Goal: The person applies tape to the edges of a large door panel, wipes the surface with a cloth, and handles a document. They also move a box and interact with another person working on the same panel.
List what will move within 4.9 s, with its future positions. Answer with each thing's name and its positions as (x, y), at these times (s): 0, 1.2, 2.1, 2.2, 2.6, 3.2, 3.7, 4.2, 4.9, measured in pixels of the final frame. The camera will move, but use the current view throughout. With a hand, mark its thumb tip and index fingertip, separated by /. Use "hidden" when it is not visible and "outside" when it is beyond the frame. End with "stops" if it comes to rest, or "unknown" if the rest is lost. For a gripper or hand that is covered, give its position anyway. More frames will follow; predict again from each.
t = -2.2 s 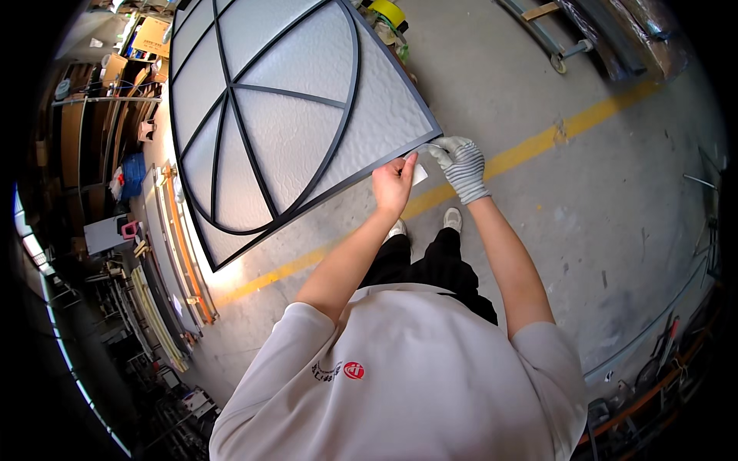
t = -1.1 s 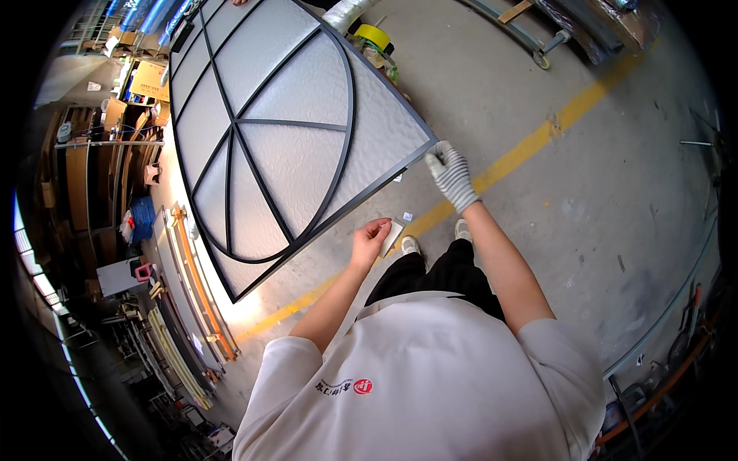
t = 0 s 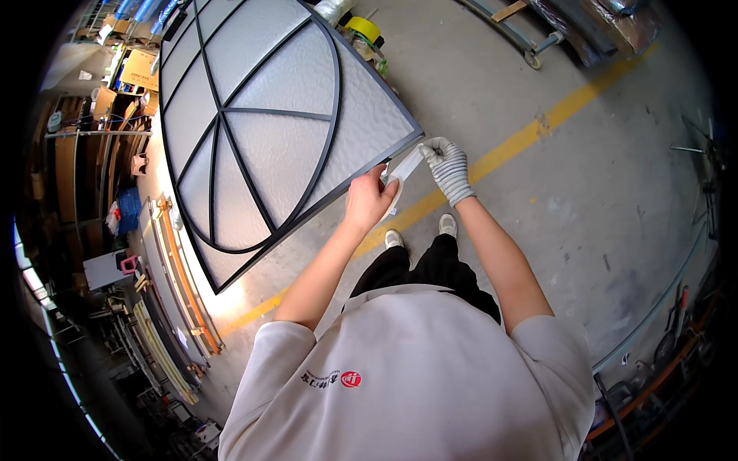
white tape roll: (391, 191) (389, 198) (390, 221) (382, 221) (404, 228) (407, 193) (402, 192) (404, 178) (392, 202)
left hand: (395, 184)/(384, 170) (391, 193)/(390, 187) (397, 206)/(399, 207) (388, 194)/(391, 194) (419, 205)/(420, 204) (413, 181)/(407, 189) (405, 180)/(391, 191) (401, 162)/(392, 179) (380, 169)/(381, 186)
right hand: (420, 148)/(423, 150) (405, 189)/(407, 179) (409, 207)/(411, 198) (408, 203)/(410, 196) (425, 194)/(424, 189) (429, 170)/(434, 167) (424, 166)/(427, 148) (419, 147)/(424, 147) (433, 140)/(439, 148)

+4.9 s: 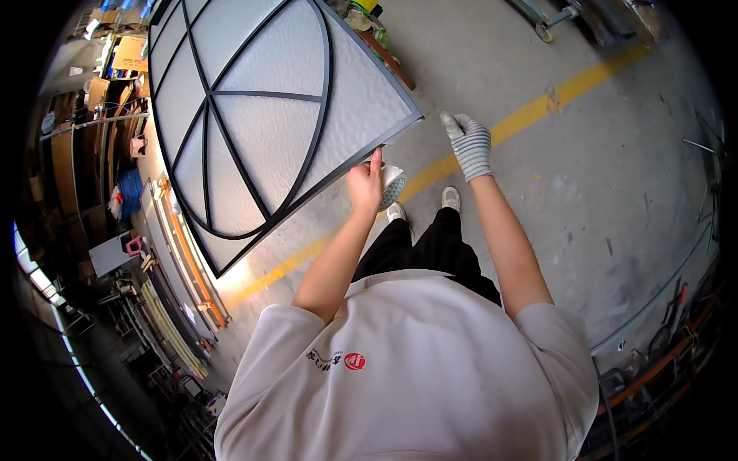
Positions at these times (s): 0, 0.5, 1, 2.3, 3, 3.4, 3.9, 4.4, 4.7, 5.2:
white tape roll: (391, 184) (367, 233) (356, 253) (193, 304) (182, 273) (166, 242) (156, 203) (147, 172) (143, 156) (138, 125)
left hand: (378, 151)/(379, 167) (354, 210)/(362, 218) (358, 256)/(355, 237) (191, 305)/(182, 294) (179, 275)/(177, 263) (160, 237)/(162, 235) (149, 199)/(152, 198) (153, 171)/(155, 171) (145, 143)/(146, 144) (142, 102)/(144, 103)
right hand: (436, 120)/(443, 127) (448, 110)/(438, 129) (348, 239)/(355, 224) (170, 241)/(175, 236) (157, 229)/(160, 227) (133, 203)/(137, 200) (137, 189)/(135, 181) (132, 149)/(134, 147) (124, 135)/(124, 132) (141, 101)/(144, 99)

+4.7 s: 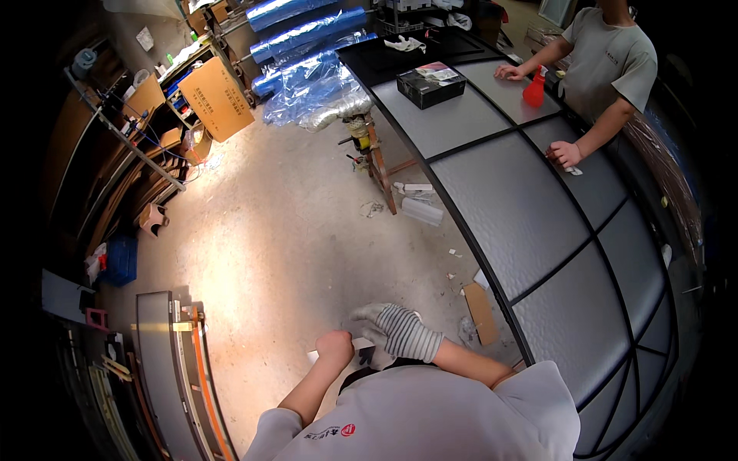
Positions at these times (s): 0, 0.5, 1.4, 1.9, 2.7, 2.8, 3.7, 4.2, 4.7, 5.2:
white tape roll: (316, 357) (331, 290) (366, 154) (380, 137) (424, 124) (422, 122) (422, 122) (422, 122) (422, 122) hidden
white tape strip: hidden hidden hidden hidden (498, 139) (496, 140) (388, 113) (280, 145) (248, 151) (222, 113)
left hand: (347, 342)/(345, 343) (393, 259)/(393, 261) (381, 146)/(386, 151) (391, 119)/(394, 122) (440, 140)/(447, 131) (442, 141)/(447, 138) (384, 110)/(394, 122) (271, 140)/(284, 147) (242, 147)/(254, 152) (215, 113)/(224, 115)
right hand: (366, 331)/(357, 317) (401, 258)/(405, 256) (381, 143)/(386, 141) (399, 116)/(401, 116) (505, 150)/(527, 148) (504, 150)/(526, 148) (428, 119)/(419, 128) (323, 128)/(326, 140) (318, 127)/(326, 120) (328, 138)/(336, 141)

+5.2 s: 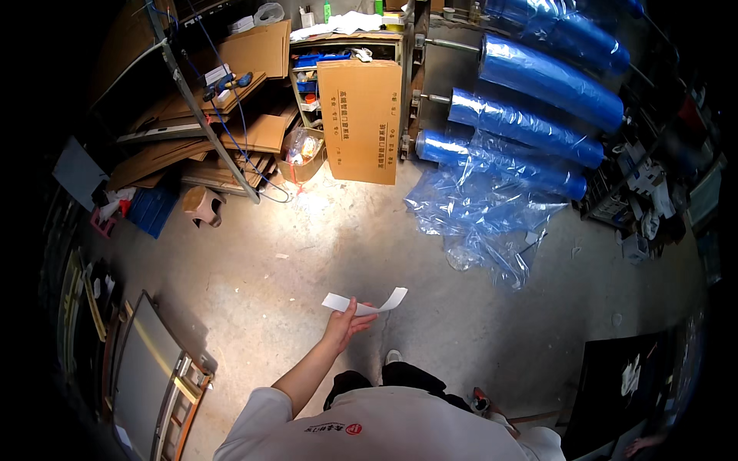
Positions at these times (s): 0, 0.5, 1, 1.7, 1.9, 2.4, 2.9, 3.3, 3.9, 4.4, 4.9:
white tape strip: (366, 307) (305, 220) (314, 133) (319, 117) (321, 120) (326, 122) (321, 121) (326, 129) (325, 121) (327, 119) (314, 100)
left hand: (352, 299)/(366, 306) (293, 210)/(313, 217) (302, 127)/(322, 133) (317, 113)/(325, 118) (317, 117)/(325, 120) (320, 119)/(328, 122) (317, 118)/(325, 122) (319, 126)/(329, 130) (319, 119)/(329, 122) (320, 115)/(330, 122) (306, 99)/(313, 104)
right hand: (477, 412)/(480, 414) (370, 199)/(374, 198) (394, 143)/(397, 145) (358, 48)/(360, 42) (359, 45)/(360, 46) (383, 60)/(388, 57) (359, 61)/(359, 60) (360, 64)/(360, 61) (360, 64)/(361, 62) (360, 57)/(359, 59) (326, 86)/(326, 90)

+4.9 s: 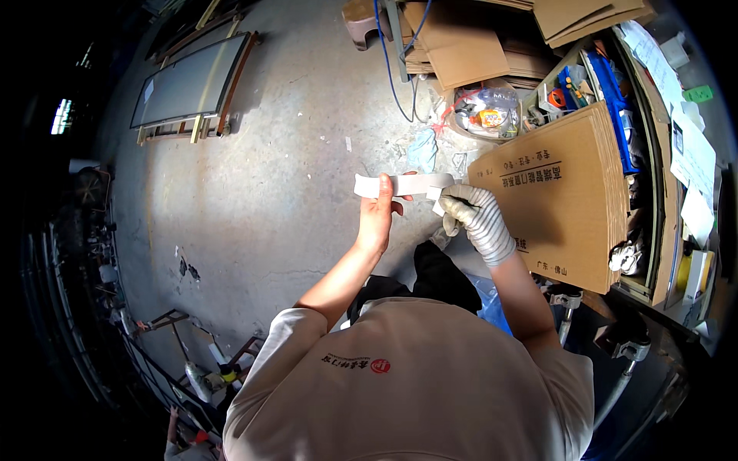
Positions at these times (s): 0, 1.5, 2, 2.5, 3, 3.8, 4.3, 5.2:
white tape strip: (404, 184) (192, 385) (173, 378) (162, 375) (158, 374) (155, 378) (164, 395) (181, 423)
small white square pad: hidden (189, 379) (172, 377) (161, 373) (157, 373) hidden hidden hidden
small white square pad: hidden (183, 371) (168, 371) (157, 367) (153, 368) hidden hidden hidden
left hand: (385, 174)/(404, 181) (187, 388)/(190, 376) (172, 384)/(168, 371) (163, 380)/(157, 368) (161, 381)/(155, 369) (150, 375)/(158, 381) (188, 398)/(192, 405) (185, 396)/(189, 404)
right hand: (450, 200)/(442, 203) (181, 371)/(181, 368) (157, 363)/(161, 362) (150, 364)/(152, 363) (147, 364)/(147, 364) (155, 379)/(155, 381) (162, 394)/(163, 396) (179, 424)/(181, 423)

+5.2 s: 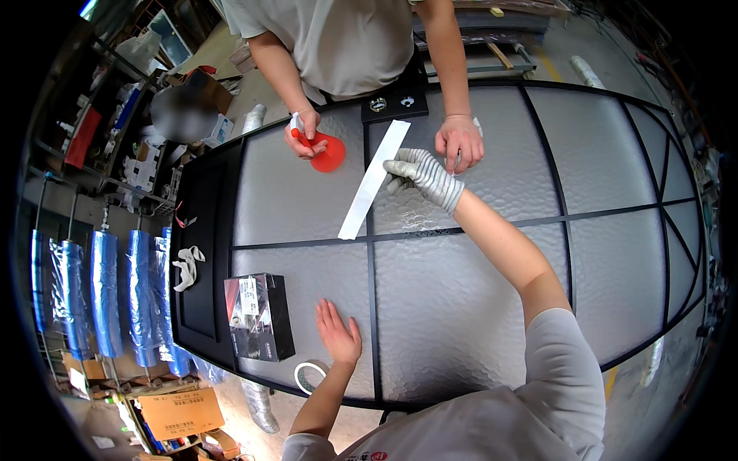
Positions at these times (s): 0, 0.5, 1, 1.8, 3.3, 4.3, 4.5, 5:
white tape strip: (374, 180) (383, 146) (397, 135) (398, 133) hidden hidden hidden hidden
left hand: (351, 319)/(330, 303) (352, 322)/(331, 305) (352, 321)/(332, 304) (351, 320)/(330, 303) (365, 307)/(346, 293) (340, 385)/(332, 382) (349, 376)/(340, 373) (363, 400)/(352, 391)
right hand: (387, 163)/(385, 168) (405, 127)/(413, 126) (429, 120)/(439, 110) (394, 154)/(402, 128) (440, 353)/(444, 328) (455, 343)/(455, 323) (454, 341)/(454, 321) (441, 351)/(441, 331)

